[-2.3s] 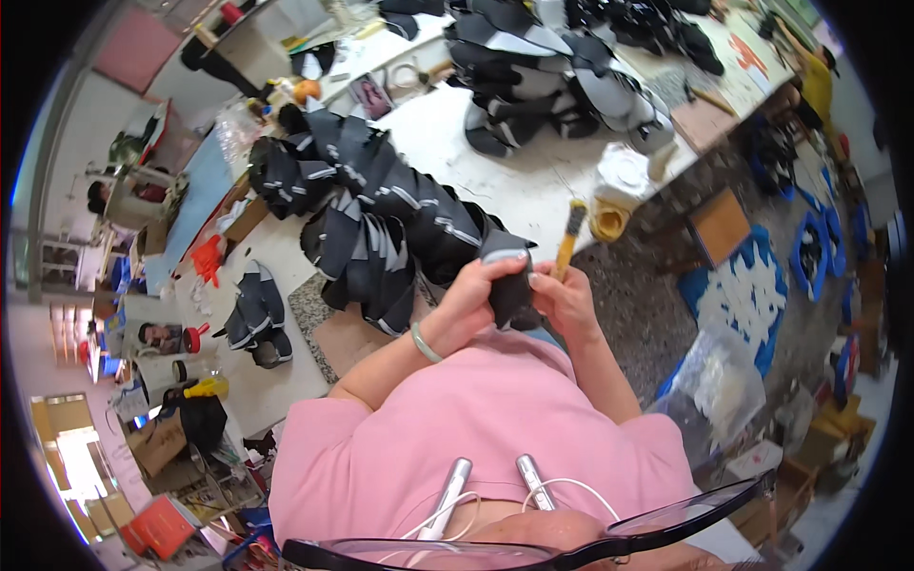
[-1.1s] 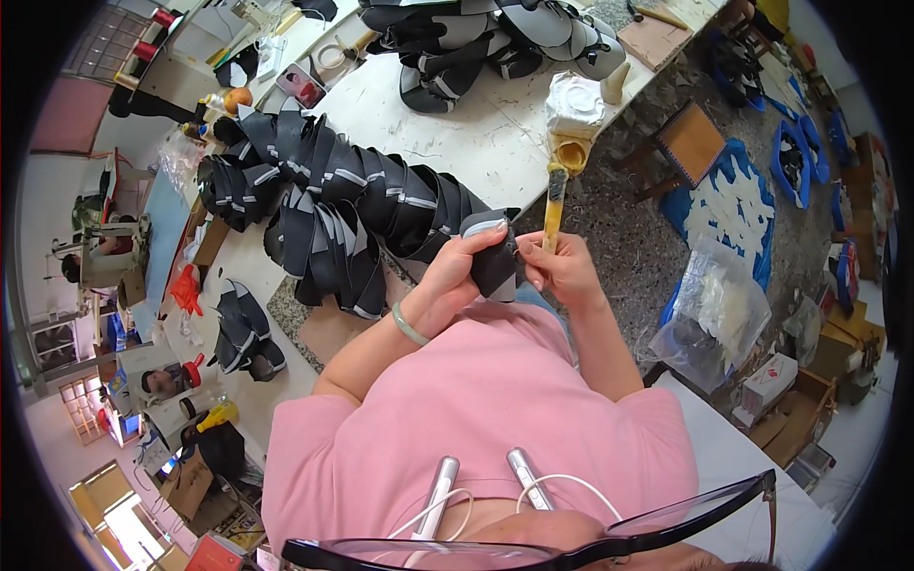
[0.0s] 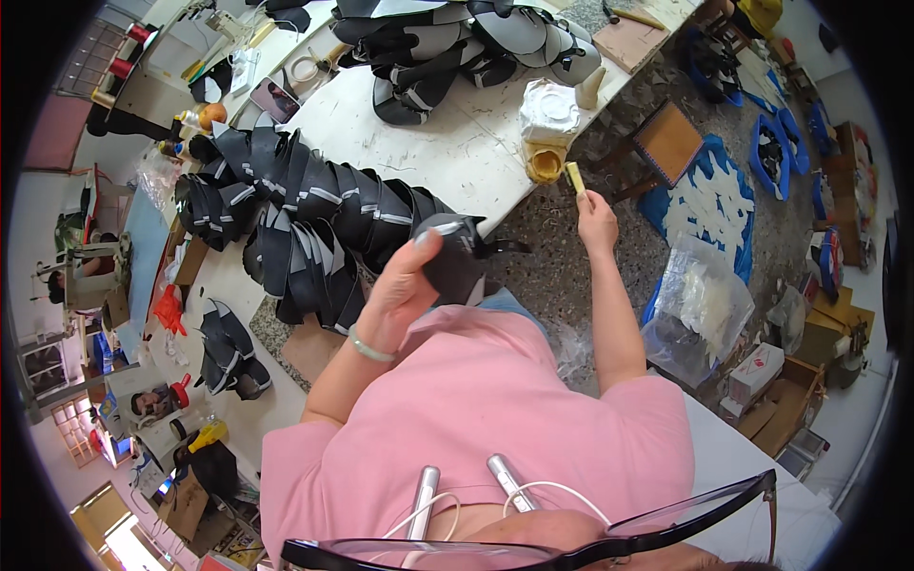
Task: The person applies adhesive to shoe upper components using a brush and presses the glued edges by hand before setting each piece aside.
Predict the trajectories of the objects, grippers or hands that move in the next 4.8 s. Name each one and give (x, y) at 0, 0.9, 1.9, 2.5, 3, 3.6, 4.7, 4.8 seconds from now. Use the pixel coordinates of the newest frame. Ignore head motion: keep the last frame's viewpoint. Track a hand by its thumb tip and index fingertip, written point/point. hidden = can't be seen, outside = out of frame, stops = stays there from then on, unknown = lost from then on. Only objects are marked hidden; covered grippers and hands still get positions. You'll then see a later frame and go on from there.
yellow glue brush: (578, 186) (508, 202) (488, 157) (407, 193) (294, 221) (298, 223) (268, 252) (269, 252)
black and gray shoe upper: (457, 258) (452, 225) (384, 199) (373, 217) (260, 285) (199, 440) (263, 420) (263, 420)
left hand: (433, 229)/(460, 225) (438, 215)/(453, 202) (422, 219)/(419, 199) (346, 217)/(357, 197) (255, 291)/(254, 269) (216, 449)/(207, 443) (306, 330)/(290, 329) (307, 313)/(286, 304)
right hand: (577, 192)/(585, 191) (529, 224)/(529, 209) (501, 188)/(509, 170) (443, 201)/(443, 180) (321, 226)/(310, 210) (316, 227)/(313, 216) (278, 277)/(284, 273) (278, 275)/(283, 271)

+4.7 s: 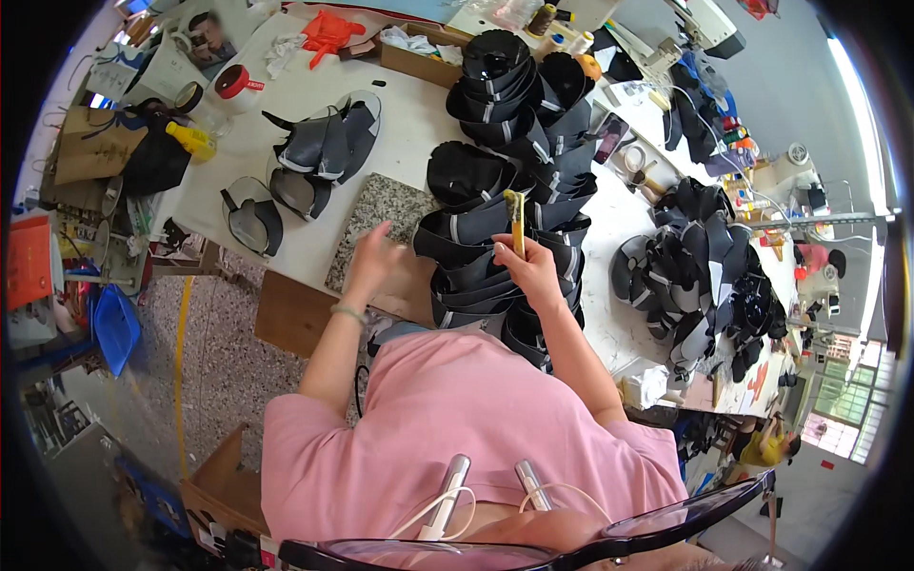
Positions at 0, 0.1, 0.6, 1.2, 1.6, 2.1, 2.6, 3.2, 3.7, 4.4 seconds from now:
yellow glue brush: (517, 226) (525, 234) (583, 283) (606, 413) (605, 400) (605, 394) (593, 351) (636, 347) (625, 388) (625, 411)
black and gray shoe upper: (454, 233) (458, 232) (516, 246) (576, 243) (564, 237) (562, 236) (547, 248) (651, 365) (646, 412) (640, 441)
left hand: (399, 251)/(390, 229) (422, 250)/(422, 222) (490, 255)/(491, 238) (440, 172)/(454, 204) (416, 160)/(444, 186) (427, 159)/(446, 187) (439, 189)/(463, 179) (585, 334)/(593, 311) (597, 388)/(603, 369) (600, 412)/(605, 396)
right hand: (498, 249)/(494, 245) (507, 255)/(503, 251) (559, 295)/(550, 286) (603, 422)/(599, 425) (606, 408)/(605, 413) (605, 405)/(605, 409) (590, 365)/(581, 368) (602, 355)/(605, 349) (602, 394)/(599, 387) (597, 407)/(596, 404)

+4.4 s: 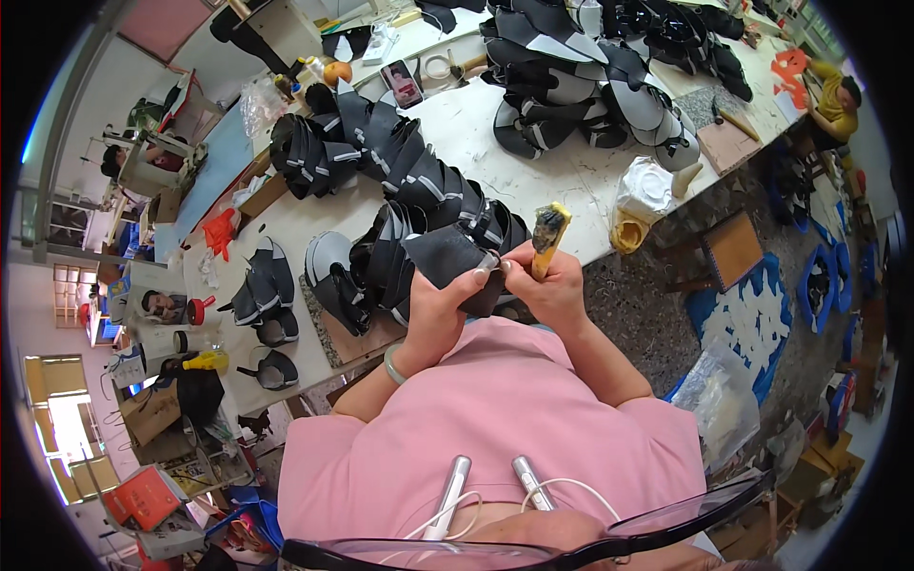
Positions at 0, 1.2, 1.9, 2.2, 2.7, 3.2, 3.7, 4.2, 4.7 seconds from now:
yellow glue brush: (547, 241) (563, 238) (561, 232) (560, 232) (548, 229) (542, 241) (546, 228) (536, 242) (528, 240)
black and gray shoe upper: (457, 264) (488, 276) (491, 278) (481, 271) (470, 255) (476, 265) (495, 278) (465, 259) (463, 260)
left hand: (480, 272)/(473, 255) (494, 284)/(493, 257) (497, 270)/(498, 252) (493, 269)/(486, 249) (495, 268)/(481, 247) (487, 267)/(482, 244) (483, 258)/(498, 256) (477, 254)/(465, 239) (484, 260)/(466, 244)
right hand: (505, 268)/(504, 267) (517, 280)/(520, 280) (512, 283)/(519, 277) (509, 272)/(513, 268) (508, 260)/(506, 255) (512, 278)/(508, 277) (515, 271)/(513, 272) (505, 271)/(508, 263) (506, 266)/(503, 262)

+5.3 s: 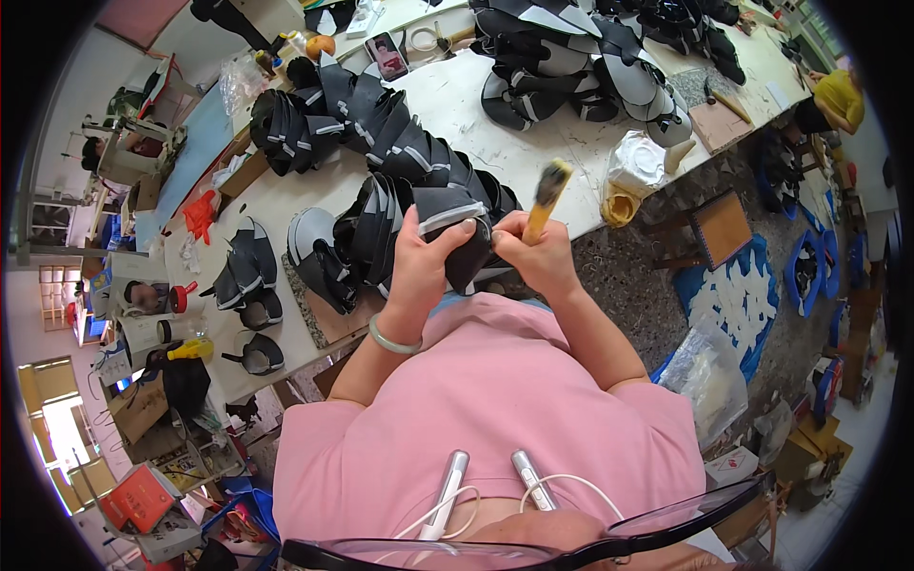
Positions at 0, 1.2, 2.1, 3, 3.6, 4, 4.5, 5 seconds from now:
yellow glue brush: (544, 203) (505, 212) (509, 216) (493, 189) (481, 176) (513, 156) (510, 192) (506, 201)
black and gray shoe upper: (456, 231) (473, 229) (465, 233) (422, 212) (419, 220) (341, 220) (219, 257) (238, 264)
left hand: (469, 223)/(454, 203) (457, 199)/(471, 195) (449, 213)/(456, 198) (445, 235)/(438, 200) (403, 219)/(416, 199) (305, 226)/(312, 206) (210, 265)/(217, 253) (327, 282)/(321, 289)
right hand: (501, 235)/(499, 239) (524, 238)/(525, 216) (534, 232)/(536, 207) (512, 221)/(511, 197) (500, 198)/(497, 176) (526, 179)/(522, 163) (526, 206)/(521, 192) (521, 217)/(518, 205)

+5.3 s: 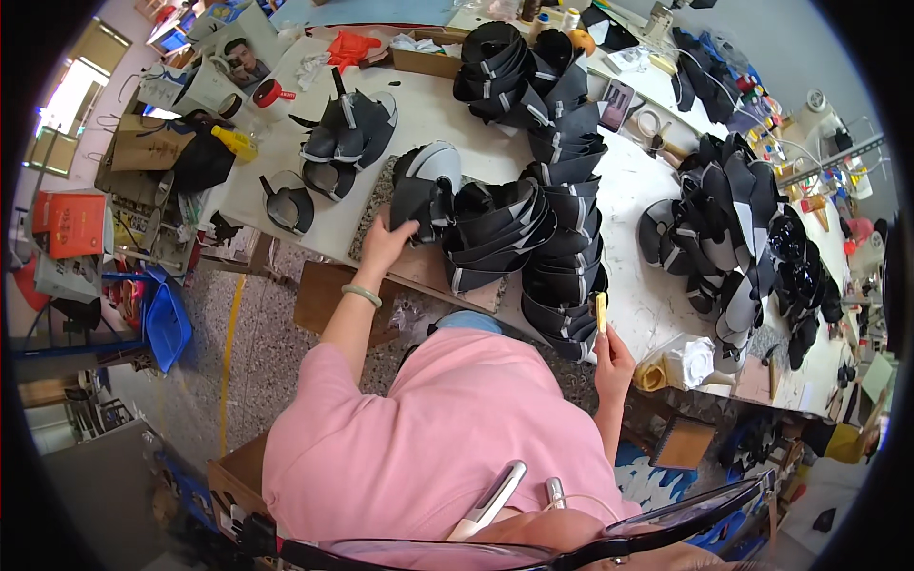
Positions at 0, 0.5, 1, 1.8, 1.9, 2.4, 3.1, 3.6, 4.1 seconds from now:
yellow glue brush: (601, 314) (585, 263) (642, 298) (644, 313) (645, 316) (645, 332) (648, 340) (626, 340) (641, 356)
black and gray shoe upper: (421, 188) (531, 177) (592, 295) (593, 301) (592, 302) (608, 321) (607, 334) (616, 347) (611, 357)
black and gray shoe upper: hidden (445, 190) (478, 143) stops
left hand: (415, 226)/(403, 220) (537, 197)/(509, 188) (585, 271)/(604, 275) (597, 326)/(605, 314) (593, 328)/(603, 315) (600, 320)/(612, 304) (584, 328)/(608, 309) (585, 346)/(608, 330) (591, 350)/(611, 338)
right hand: (602, 337)/(606, 325) (548, 284)/(570, 260) (593, 307)/(605, 296) (612, 321)/(598, 322) (610, 322)/(597, 320) (607, 331)/(600, 331) (600, 347)/(598, 347) (590, 365)/(590, 369) (594, 367)/(592, 369)

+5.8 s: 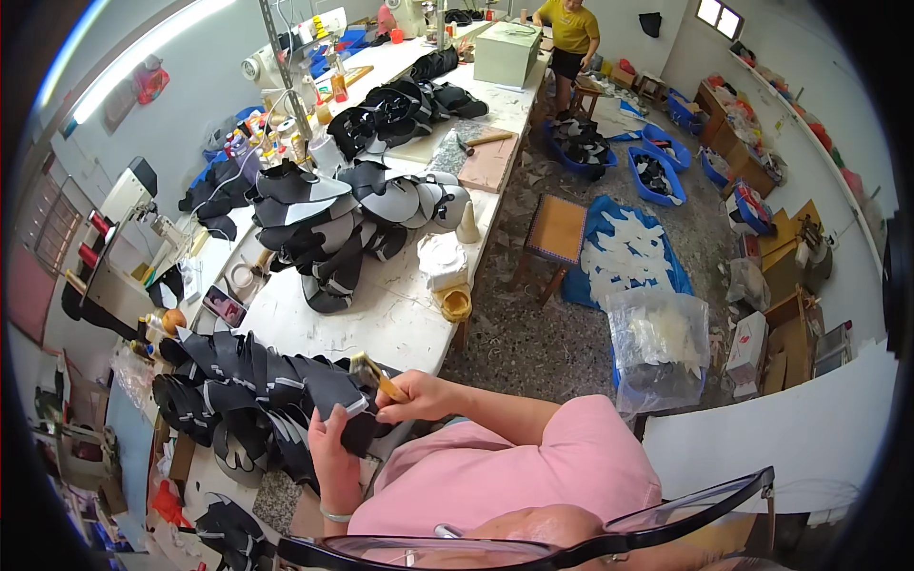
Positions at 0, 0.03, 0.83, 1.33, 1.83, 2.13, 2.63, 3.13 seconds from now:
yellow glue brush: (381, 378) (382, 382) (386, 371) (384, 367) (473, 298) (467, 302) (459, 331) (342, 376)
black and gray shoe upper: (340, 401) (340, 402) (351, 400) (355, 399) (287, 436) (292, 434) (320, 410) (302, 419)
left hand: (340, 411)/(339, 396) (337, 412)/(338, 398) (347, 410)/(345, 391) (373, 423)/(356, 400) (292, 453)/(282, 428) (272, 462)/(265, 443) (313, 417)/(314, 399) (316, 420)/(305, 404)
right hand: (383, 421)/(385, 416) (383, 425)/(386, 420) (387, 411)/(388, 405) (388, 412)/(392, 407) (476, 312)/(481, 306) (477, 308)/(483, 310) (470, 339)/(471, 340) (362, 372)/(355, 359)

